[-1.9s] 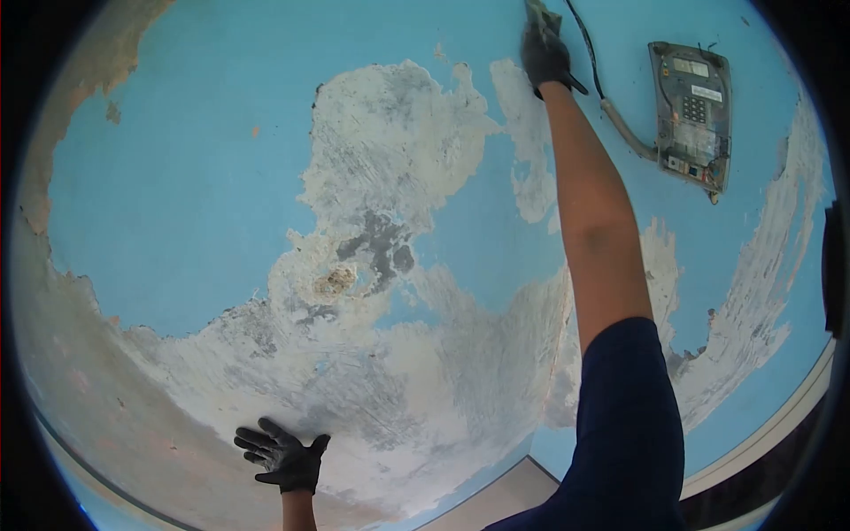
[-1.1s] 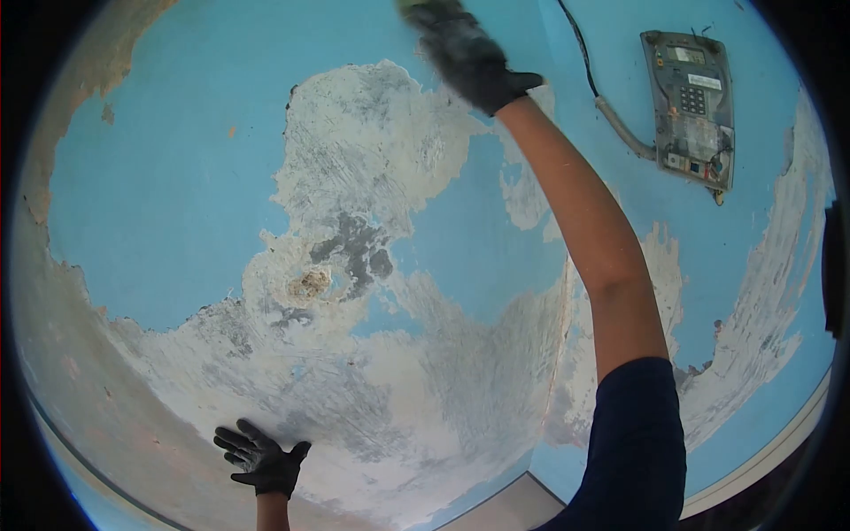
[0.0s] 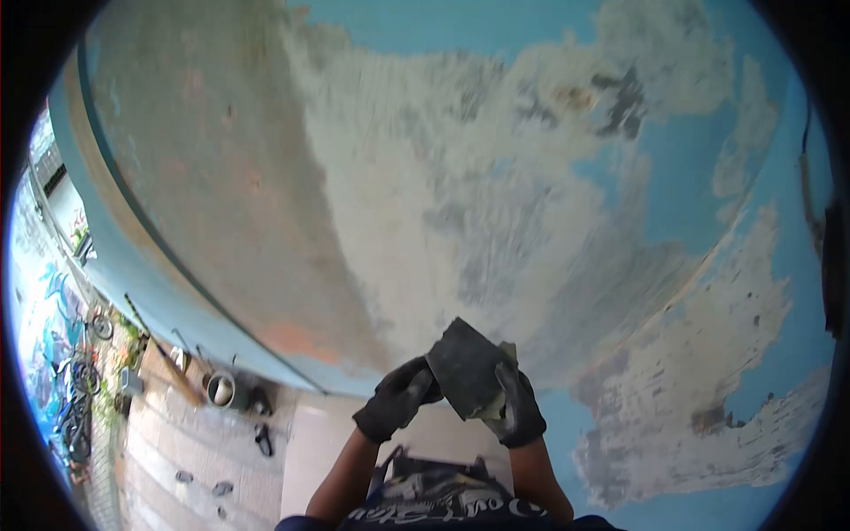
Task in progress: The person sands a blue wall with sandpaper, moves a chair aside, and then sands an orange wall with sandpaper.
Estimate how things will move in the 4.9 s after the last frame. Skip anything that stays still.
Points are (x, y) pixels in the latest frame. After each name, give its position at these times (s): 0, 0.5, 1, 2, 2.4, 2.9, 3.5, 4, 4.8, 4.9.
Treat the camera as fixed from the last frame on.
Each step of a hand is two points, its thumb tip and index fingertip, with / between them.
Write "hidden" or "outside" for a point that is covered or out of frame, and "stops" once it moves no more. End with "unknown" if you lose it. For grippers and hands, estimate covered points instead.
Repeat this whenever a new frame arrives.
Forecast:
dark gray sandpaper sheet: (467, 368) (413, 400) (385, 421) (344, 425) (326, 433) (325, 427) (318, 436) (316, 417) (313, 409) (303, 406)
left hand: (425, 369)/(436, 356) (389, 400)/(390, 387) (355, 414)/(361, 407) (328, 432)/(332, 418) (323, 443)/(324, 431) (326, 447)/(324, 434) (324, 447)/(316, 438) (312, 421)/(310, 412) (307, 411)/(311, 404) (297, 410)/(301, 402)
right hand: (483, 389)/(498, 351) (445, 400)/(438, 388) (411, 423)/(410, 418) (403, 437)/(402, 427) (437, 430)/(419, 426) (482, 420)/(457, 418) (476, 405)/(453, 409) (500, 422)/(476, 424) (358, 435)/(360, 424) (349, 432)/(349, 422)

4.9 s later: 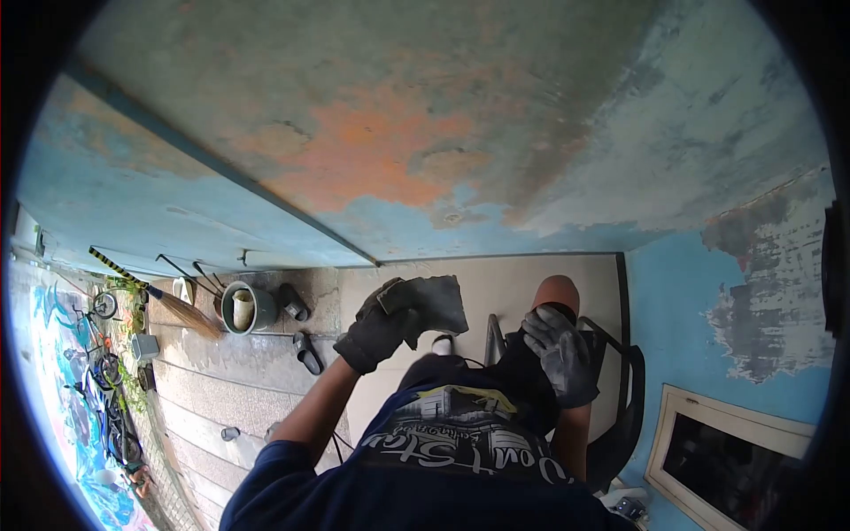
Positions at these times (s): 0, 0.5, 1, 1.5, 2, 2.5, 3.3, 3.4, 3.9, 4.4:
dark gray sandpaper sheet: (429, 303) (416, 348) (407, 348) (368, 334) (294, 354) (236, 357) (243, 344) (234, 342) (199, 336) (183, 347)
left hand: (418, 315)/(423, 294) (396, 359)/(401, 329) (380, 350)/(388, 342) (333, 337)/(340, 341) (243, 398)/(248, 388) (219, 372)/(228, 368) (224, 367)/(231, 350) (213, 364)/(221, 349) (184, 352)/(195, 345) (168, 358)/(178, 352)
right hand: (567, 333)/(544, 309) (440, 367)/(442, 354) (430, 346)/(437, 339) (392, 328)/(396, 319) (301, 352)/(306, 351) (246, 353)/(248, 346) (258, 343)/(258, 334) (252, 339)/(254, 335) (208, 334)/(214, 335) (194, 347)/(198, 346)

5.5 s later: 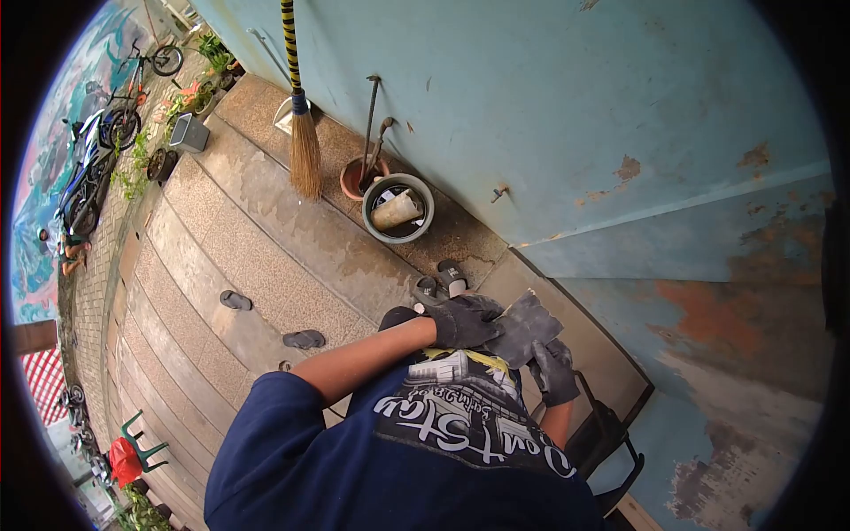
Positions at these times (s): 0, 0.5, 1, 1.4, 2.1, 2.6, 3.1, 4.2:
dark gray sandpaper sheet: (523, 329) (534, 264) (433, 215) (221, 307) (136, 377) (135, 437) (133, 480) (162, 529)
left hand: (500, 330)/(496, 320) (517, 255)/(503, 261) (409, 233)/(410, 231) (214, 333)/(223, 329) (138, 393)/(145, 394) (141, 446)/(145, 448) (136, 485)/(138, 482) outside/(164, 529)
right hand: (536, 342)/(531, 341) (553, 274)/(550, 273) (455, 212)/(452, 217) (228, 303)/(234, 296) (132, 368)/(138, 367) (129, 432)/(132, 429) (128, 477)/(133, 478) (159, 526)/(161, 526)

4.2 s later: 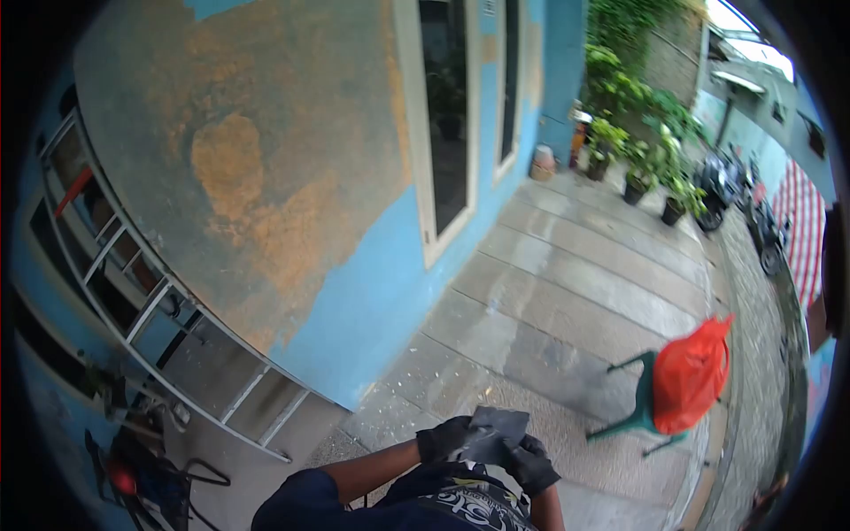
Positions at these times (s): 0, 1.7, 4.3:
dark gray sandpaper sheet: (495, 434) (344, 42) outside
left hand: (485, 428)/(490, 431) (334, 174)/(283, 158) (340, 182)/(289, 165)
right hand: (502, 448)/(499, 443) (363, 26)/(357, 20) outside

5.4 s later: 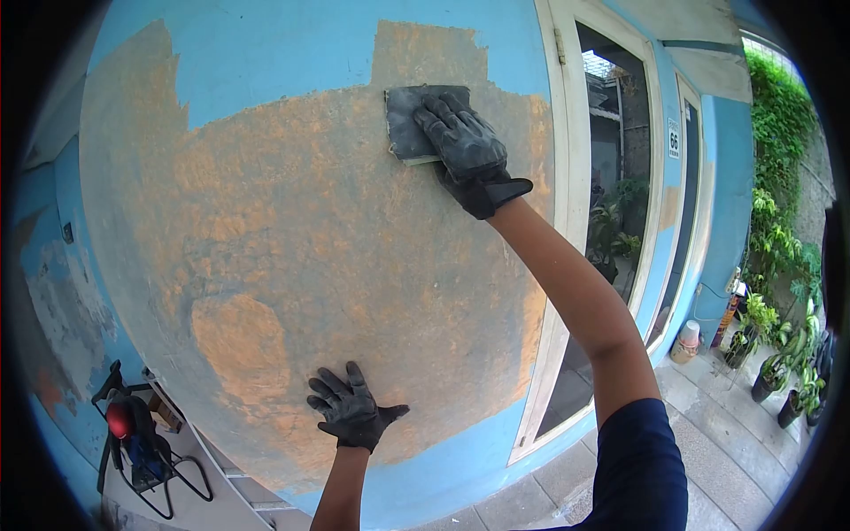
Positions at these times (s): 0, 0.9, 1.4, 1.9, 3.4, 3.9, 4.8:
dark gray sandpaper sheet: (425, 123) (426, 122) (425, 122) (467, 76) (441, 52) (397, 71) (459, 32)
right hand: (439, 147)/(421, 112) (437, 148)/(420, 115) (438, 148)/(417, 111) (457, 97)/(451, 84) (416, 68)/(405, 56) (413, 82)/(395, 70) (419, 47)/(417, 39)

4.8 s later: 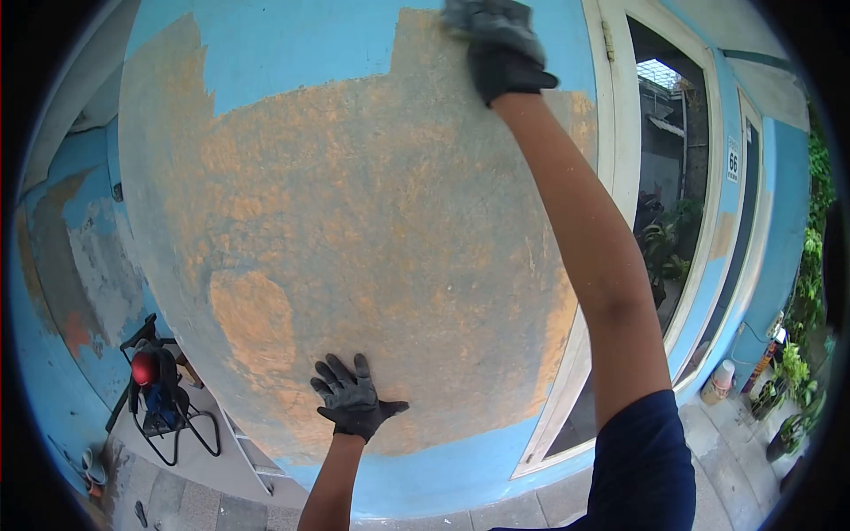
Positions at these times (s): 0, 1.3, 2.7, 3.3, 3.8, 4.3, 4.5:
dark gray sandpaper sheet: (486, 19) (450, 47) (513, 125) (589, 126) (569, 123) (510, 167) (598, 127)
right hand: (442, 36)/(442, 27) (461, 49)/(445, 38) (530, 148)/(520, 129) (569, 146)/(564, 132) (564, 150)/(555, 130) (539, 162)/(531, 144) (571, 149)/(563, 133)

